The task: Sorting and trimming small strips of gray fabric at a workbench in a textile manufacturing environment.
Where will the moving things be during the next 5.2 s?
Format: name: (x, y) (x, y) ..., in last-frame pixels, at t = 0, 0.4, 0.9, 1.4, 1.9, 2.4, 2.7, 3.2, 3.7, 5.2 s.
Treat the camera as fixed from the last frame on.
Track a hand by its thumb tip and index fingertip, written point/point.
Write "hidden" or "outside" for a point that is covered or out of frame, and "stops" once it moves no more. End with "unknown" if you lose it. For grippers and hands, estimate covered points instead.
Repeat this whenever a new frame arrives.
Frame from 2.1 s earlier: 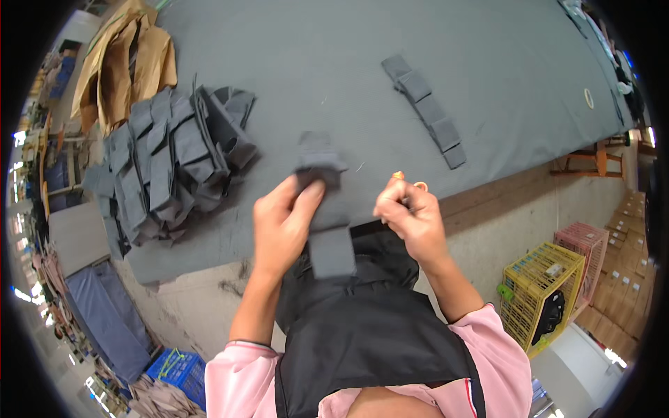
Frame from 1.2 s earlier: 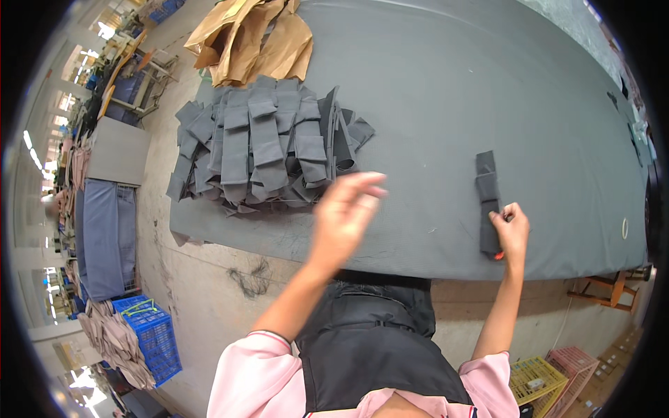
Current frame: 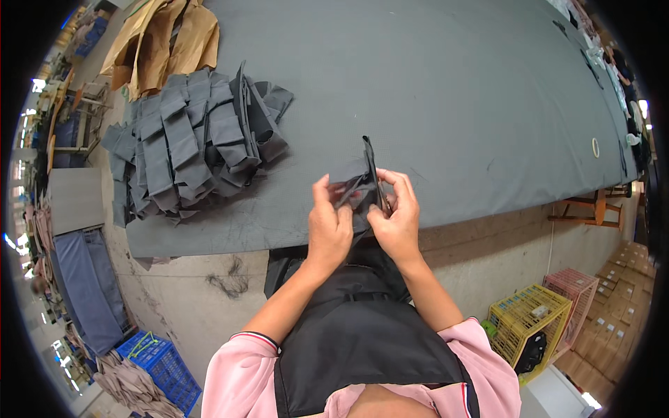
gray fabric strip: (361, 190) (365, 221) (346, 236) (344, 251) (348, 252) (348, 254) (347, 252) (349, 254) (333, 266) (356, 250)
black thread snips with orange cord: (383, 196) (397, 192) (382, 228) (369, 237) (378, 235) (375, 239) (368, 240) (381, 239) (364, 250) (398, 256)
left hand: (346, 204)/(348, 186) (345, 215)/(348, 204) (333, 190)/(335, 220) (337, 199)/(337, 232) (340, 202)/(342, 235) (340, 202)/(340, 235) (342, 203)/(330, 231) (341, 205)/(335, 234) (354, 215)/(351, 248) (357, 206)/(345, 227)
right hand: (373, 206)/(376, 172) (389, 210)/(377, 193) (367, 231)/(380, 210) (379, 245)/(372, 223) (385, 242)/(382, 222) (382, 247)/(378, 227) (376, 251)/(372, 230) (386, 248)/(383, 228) (384, 250)/(373, 240) (377, 256)/(372, 251)

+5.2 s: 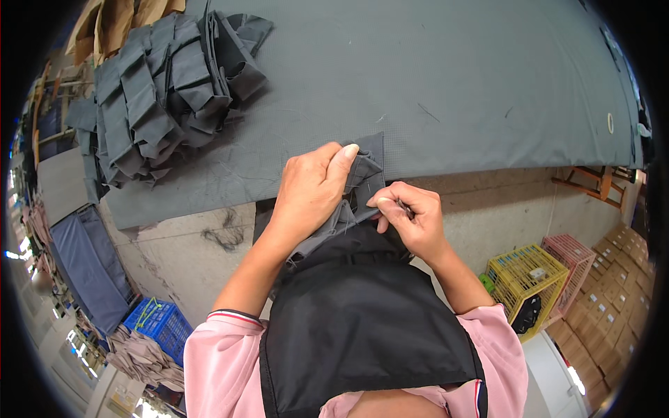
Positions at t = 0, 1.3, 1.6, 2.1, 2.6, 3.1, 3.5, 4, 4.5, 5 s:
gray fabric strip: (353, 201) (349, 228) (346, 229) (360, 207) (365, 165) (342, 145) (341, 142) stops
black thread snips with orange cord: (403, 209) (391, 238) (374, 237) (441, 221) (405, 187) (409, 192) (375, 184) (400, 180) (391, 190) (379, 187)
left hand: (354, 147)/(339, 172) (382, 179)/(357, 194) (381, 181)/(356, 196) (371, 162)/(349, 176) (349, 181)/(341, 142) (352, 184)/(331, 138) (354, 183)/(332, 141) (352, 183)/(334, 142) (347, 182)/(329, 144) (350, 182)/(328, 142)
right hand: (378, 208)/(373, 202) (394, 225)/(374, 225) (387, 221)/(374, 224) (416, 215)/(417, 237) (387, 174)/(386, 167) (393, 193)/(403, 168) (380, 196)/(383, 173) (387, 189)/(393, 172) (389, 198)/(397, 176) (379, 198)/(383, 176)

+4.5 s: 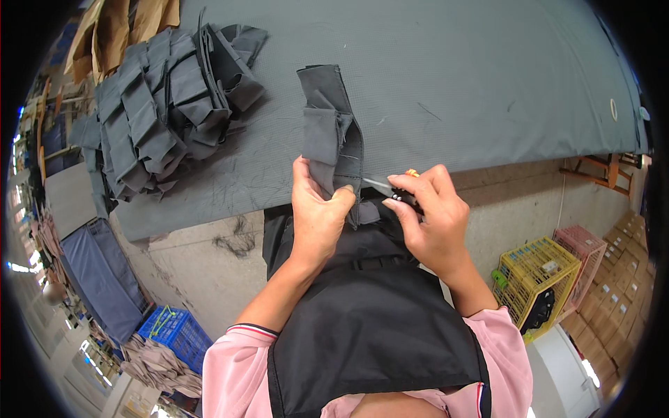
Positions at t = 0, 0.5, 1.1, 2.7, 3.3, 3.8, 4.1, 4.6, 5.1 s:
gray fabric strip: (334, 146) (336, 146) (318, 151) (323, 160) (332, 167) (339, 172) (341, 173) (336, 176) (337, 178)
black thread snips with orange cord: (393, 193) (381, 190) (364, 185) (353, 222) (370, 190) (384, 197) (370, 197) (386, 198) (379, 200)
left hand: (349, 187)/(329, 150) (351, 187)/(328, 149) (298, 150)/(339, 145) (289, 146)/(337, 139) (306, 154)/(340, 158) (316, 158)/(344, 162) stops
right hand: (392, 201)/(398, 179) (382, 201)/(384, 180) (354, 194)/(365, 173) (362, 231)/(363, 216) (372, 197)/(375, 179) (382, 203)/(387, 187) (376, 201)/(375, 189) (389, 206)/(392, 187) (386, 207)/(388, 194)

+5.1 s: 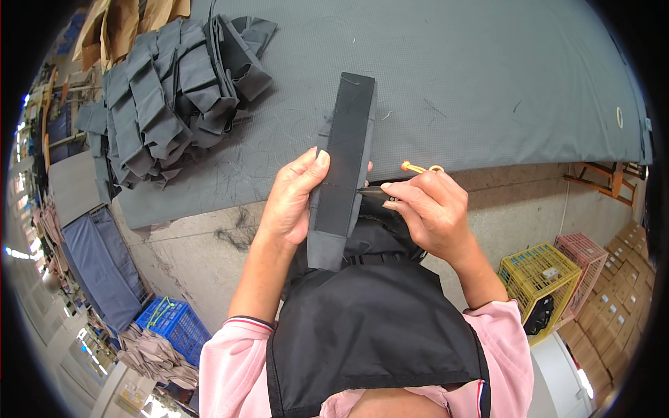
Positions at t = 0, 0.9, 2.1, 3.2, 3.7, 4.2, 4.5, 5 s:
gray fabric strip: (342, 169) (335, 168) (330, 161) (340, 166) (344, 168) (344, 168) (340, 175) (344, 180)
black thread snips with orange cord: (383, 193) (389, 190) (380, 192) (343, 201) (343, 202) (382, 195) (380, 182) (398, 172)
left hand: (325, 151)/(349, 154) (316, 156)/(337, 153) (312, 145)/(321, 149) (336, 157)/(370, 151) (341, 160)/(375, 152) (337, 160)/(373, 153) (320, 153)/(333, 144) (349, 170)/(350, 153)
right hand: (389, 201)/(391, 187) (379, 199)/(386, 177) (373, 202)/(379, 181) (350, 209)/(348, 187) (351, 213)/(346, 191) (366, 200)/(378, 175) (356, 192)/(368, 195) (390, 181)/(399, 157)

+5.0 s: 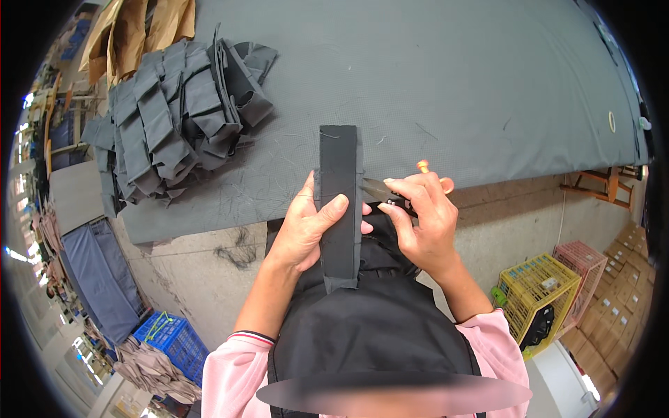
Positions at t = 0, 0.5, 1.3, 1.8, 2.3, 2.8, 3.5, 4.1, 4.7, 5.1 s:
gray fabric strip: (341, 204) (342, 208) (345, 217) (353, 236) (345, 237) (344, 243) (347, 244) (360, 214) (363, 215) (352, 207)
black thread snips with orange cord: (391, 195) (399, 202) (373, 196) (408, 182) (401, 191) (403, 199) (428, 189) (420, 193) (427, 210) (446, 181)
left hand: (345, 195)/(346, 178) (351, 202)/(349, 181) (361, 209)/(359, 186) (357, 196)/(375, 172) (355, 189)/(377, 185) (356, 198)/(378, 192) (369, 208)/(387, 200) (370, 220)/(376, 199) (376, 228)/(381, 196) (382, 225)/(387, 194)
right hand: (384, 203)/(391, 181) (393, 205)/(399, 188) (379, 202)/(383, 187) (384, 192)/(386, 185) (412, 196)/(409, 178) (417, 205)/(416, 186) (421, 195)/(424, 174) (408, 208)/(390, 202) (408, 219)/(395, 206) (429, 186)/(420, 189)

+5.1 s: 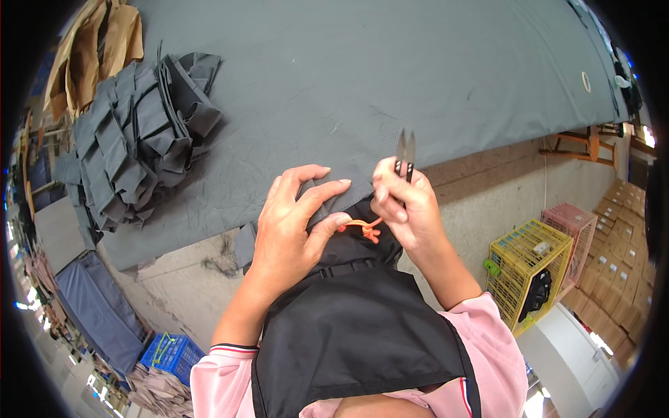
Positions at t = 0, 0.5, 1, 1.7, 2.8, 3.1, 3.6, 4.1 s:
gray fabric strip: (308, 204) (305, 192) (304, 190) (299, 191) (299, 184) (318, 187) (301, 205) (303, 209)
black thread snips with orange cord: (405, 162) (378, 195) (382, 193) (369, 190) (359, 179) (354, 136) (358, 177) (339, 187)
left hand: (343, 218)/(342, 184) (331, 203)/(320, 170) (327, 202)/(320, 169) (321, 202)/(315, 170) (316, 196)/(298, 161) (340, 218)/(287, 136) (299, 193)/(309, 185) (303, 194)/(318, 189)
right hand: (387, 170)/(378, 175) (367, 204)/(383, 184) (369, 196)/(382, 178) (361, 198)/(372, 177) (355, 181)/(359, 167) (332, 148)/(333, 149) (351, 186)/(359, 163) (341, 195)/(344, 176)

